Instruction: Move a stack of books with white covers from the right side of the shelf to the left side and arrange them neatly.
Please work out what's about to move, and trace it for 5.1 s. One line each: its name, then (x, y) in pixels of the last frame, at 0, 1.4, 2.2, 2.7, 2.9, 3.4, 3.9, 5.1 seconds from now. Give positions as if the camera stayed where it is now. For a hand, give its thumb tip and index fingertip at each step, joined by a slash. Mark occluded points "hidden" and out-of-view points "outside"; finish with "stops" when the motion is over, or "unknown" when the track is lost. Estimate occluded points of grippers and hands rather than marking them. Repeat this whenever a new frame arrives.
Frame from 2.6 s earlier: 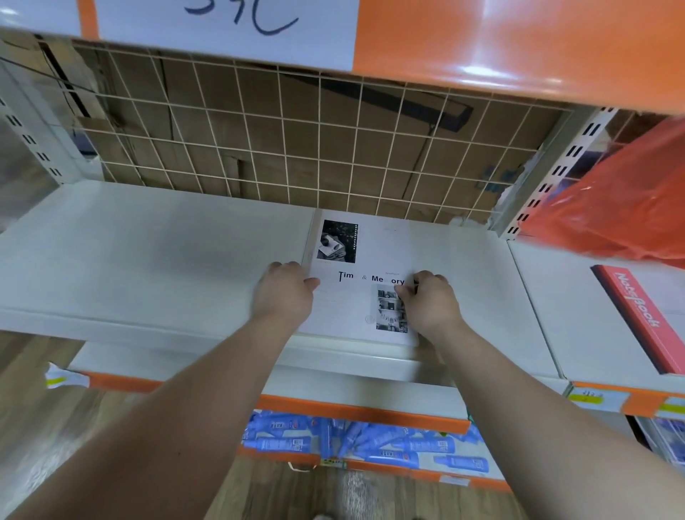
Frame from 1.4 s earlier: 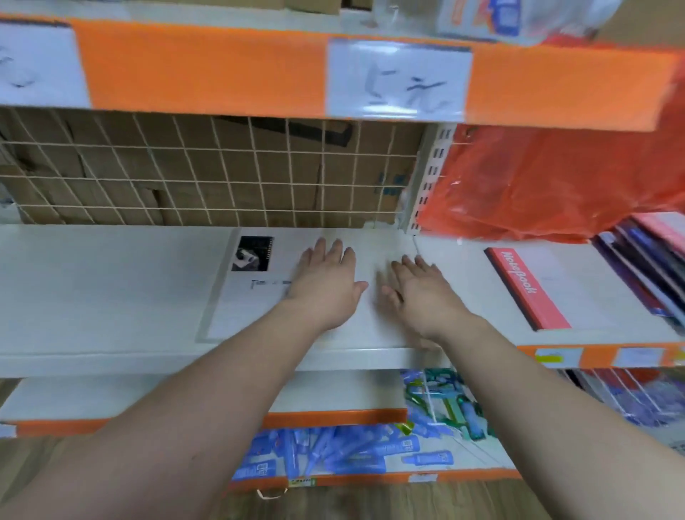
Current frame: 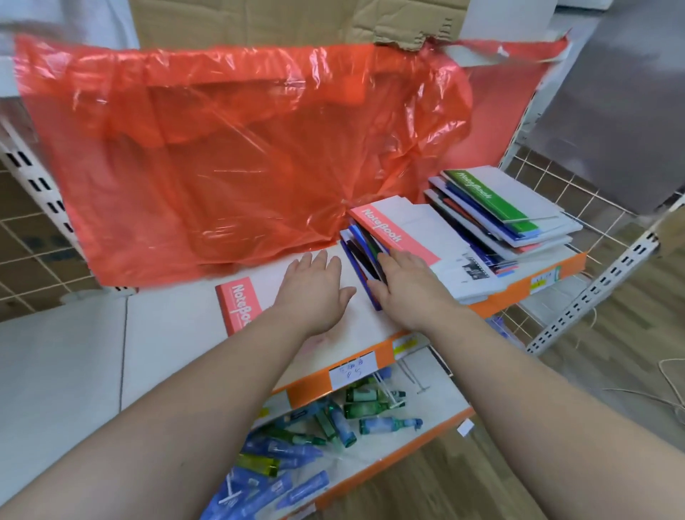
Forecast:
stack of pink, blue, gray and green notebooks: (407, 231) (361, 229) (345, 265) (338, 266) (335, 268) (343, 257) (328, 274) (319, 269)
left hand: (351, 286)/(331, 262) (366, 242)/(369, 242) (318, 265)/(316, 247) (322, 272)/(321, 256) (313, 272)/(311, 257) (316, 252)/(321, 251) (297, 276)/(302, 260) (301, 267)/(305, 255)
right hand: (371, 278)/(381, 255) (369, 257)/(366, 255) (418, 252)/(411, 237) (378, 264)/(376, 258) (395, 270)/(411, 266) (345, 281)/(341, 268) (392, 277)/(404, 270) (356, 254)/(359, 248)

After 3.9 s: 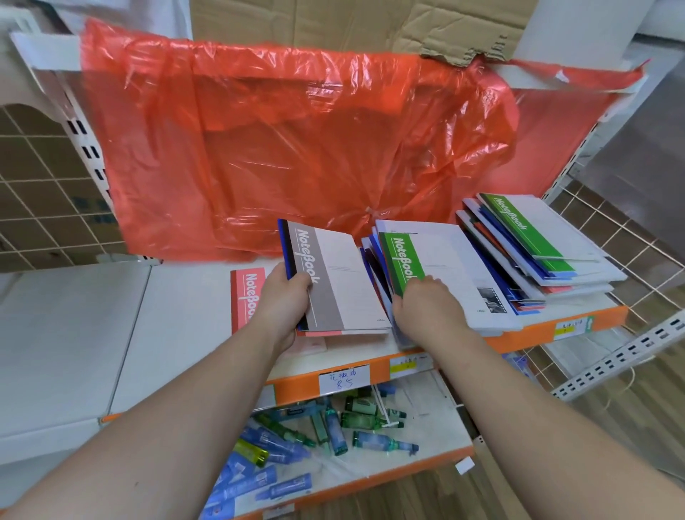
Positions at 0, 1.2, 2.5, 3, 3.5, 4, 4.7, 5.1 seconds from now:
stack of pink, blue, gray and green notebooks: (335, 279) (326, 273) (455, 226) (443, 214) (279, 242) (261, 303) stops
left hand: (304, 275)/(312, 260) (308, 267)/(314, 256) (408, 235)/(406, 226) (390, 229)/(391, 220) (253, 252)/(240, 249) (245, 302)/(232, 312) (244, 308)/(231, 311) (243, 310)/(232, 318)
right hand: (401, 293)/(415, 289) (364, 264)/(370, 258) (461, 253)/(462, 243) (448, 243)/(452, 235) (315, 250)/(326, 237) (303, 298)/(306, 298) (304, 302)/(313, 303) (305, 303)/(314, 305)

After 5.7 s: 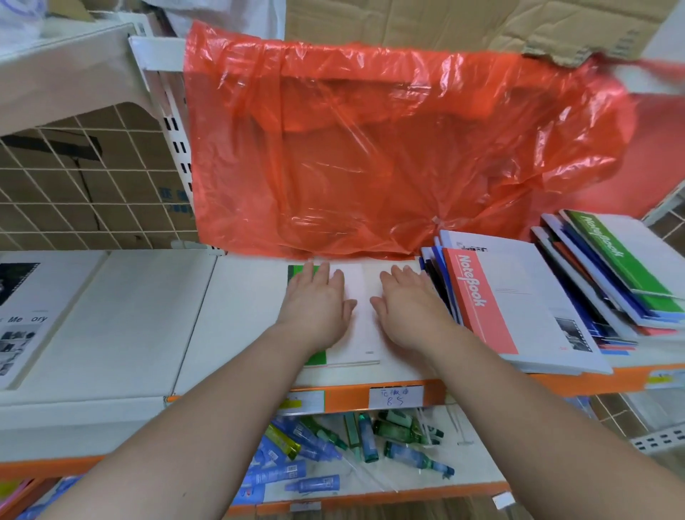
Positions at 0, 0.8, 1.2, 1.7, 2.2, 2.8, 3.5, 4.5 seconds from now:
pink and white notebook: (500, 300) (496, 288) (469, 288) (484, 262) (498, 251) (344, 286) (334, 311) (329, 310)
left hand: (351, 296)/(334, 272) (428, 308)/(410, 284) (444, 285)/(438, 307) (446, 258)/(449, 251) (444, 262)/(450, 253) (306, 282)/(296, 282) (302, 312)/(290, 307) (323, 294)/(308, 284)
right hand: (375, 291)/(384, 268) (466, 315)/(473, 307) (449, 321)/(447, 309) (517, 276)/(523, 266) (519, 288)/(515, 288) (372, 294)/(377, 281) (359, 315)/(367, 312) (369, 305)/(378, 286)

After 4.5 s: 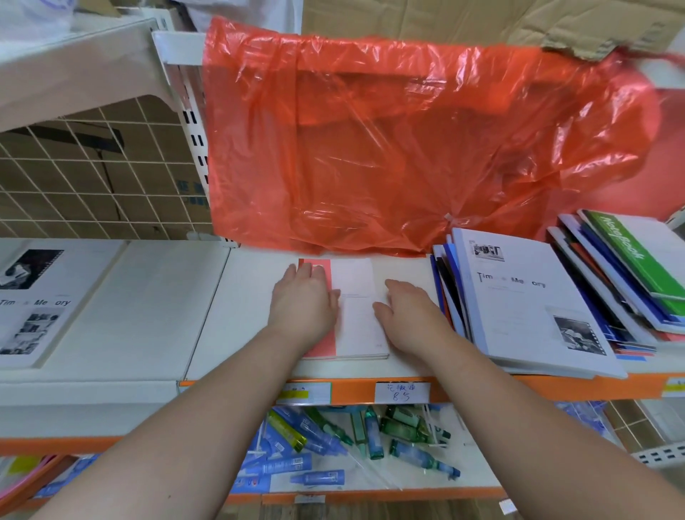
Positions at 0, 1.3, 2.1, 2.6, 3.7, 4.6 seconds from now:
white Time Memory book with pale blue spine: (524, 298) (520, 298) (488, 294) (321, 295) (54, 322) (84, 297)
left hand: (332, 287)/(318, 277) (485, 298)/(468, 296) (441, 293)/(437, 277) (259, 316)/(253, 300) outside outside
right hand: (378, 299)/(388, 281) (559, 309)/(582, 318) (557, 298)/(548, 290) (376, 299)/(370, 281) (77, 305)/(80, 291) (54, 298)/(70, 287)

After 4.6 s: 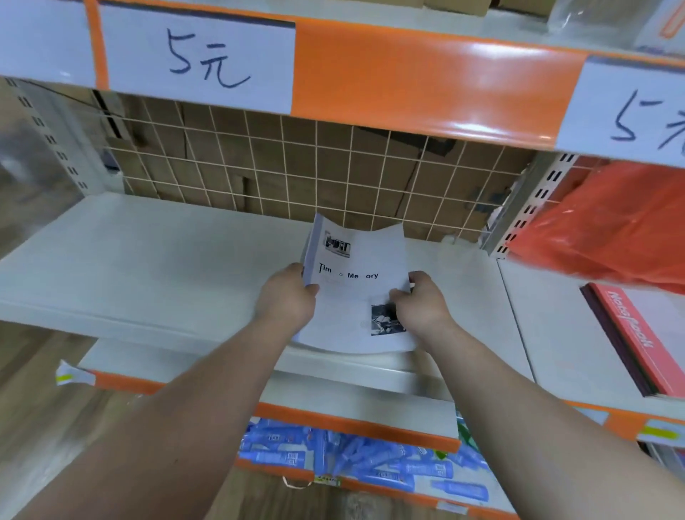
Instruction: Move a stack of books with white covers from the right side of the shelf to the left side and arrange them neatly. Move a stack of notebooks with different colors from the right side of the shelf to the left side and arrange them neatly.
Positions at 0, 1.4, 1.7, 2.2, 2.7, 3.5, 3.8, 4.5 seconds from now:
white Time Memory book with pale blue spine: (356, 286) (351, 288) (352, 285) (328, 269) stops
left hand: (312, 282)/(303, 279) (303, 286)/(288, 289) (308, 280)/(292, 275) (410, 289)/(394, 253) (577, 348)/(542, 306) outside outside outside
right hand: (397, 291)/(399, 281) (386, 293)/(397, 304) (386, 289)/(402, 292) (433, 300)/(445, 273) (608, 356)/(611, 319) outside outside outside

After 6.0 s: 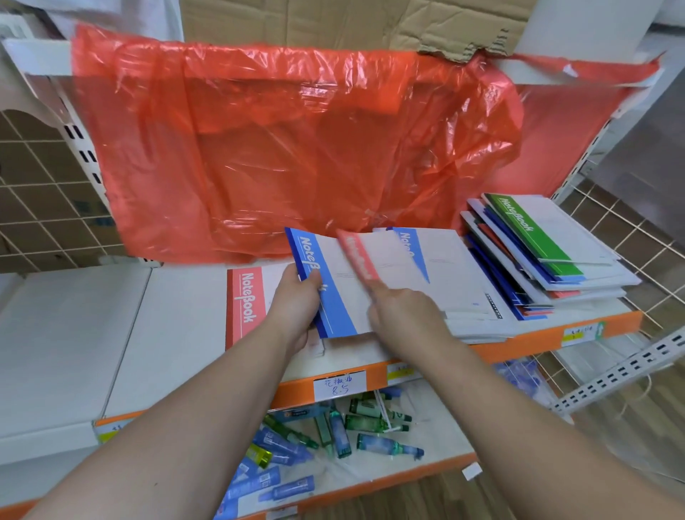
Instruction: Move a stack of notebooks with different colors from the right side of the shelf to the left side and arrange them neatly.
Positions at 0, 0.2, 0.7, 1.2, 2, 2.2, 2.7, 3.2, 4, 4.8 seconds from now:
stack of blue, pink and green notebooks: (337, 284) (349, 277) (338, 283) (341, 284) (345, 279) (336, 281) (333, 287) (335, 286) (322, 278) (427, 210)
left hand: (317, 270)/(319, 264) (330, 279)/(326, 269) (307, 275)/(315, 265) (309, 274)/(318, 266) (320, 266)/(328, 269) (315, 284)/(313, 272) (304, 281)/(304, 271) (311, 280)/(310, 272) (303, 284)/(302, 272) (389, 221)/(386, 209)
right hand: (382, 300)/(373, 275) (336, 316)/(335, 306) (397, 295)/(420, 292) (403, 291)/(421, 298) (333, 312)/(341, 310) (340, 303)/(347, 303) (407, 300)/(414, 294) (380, 298)/(397, 302) (318, 312)/(318, 302) (452, 241)/(455, 217)

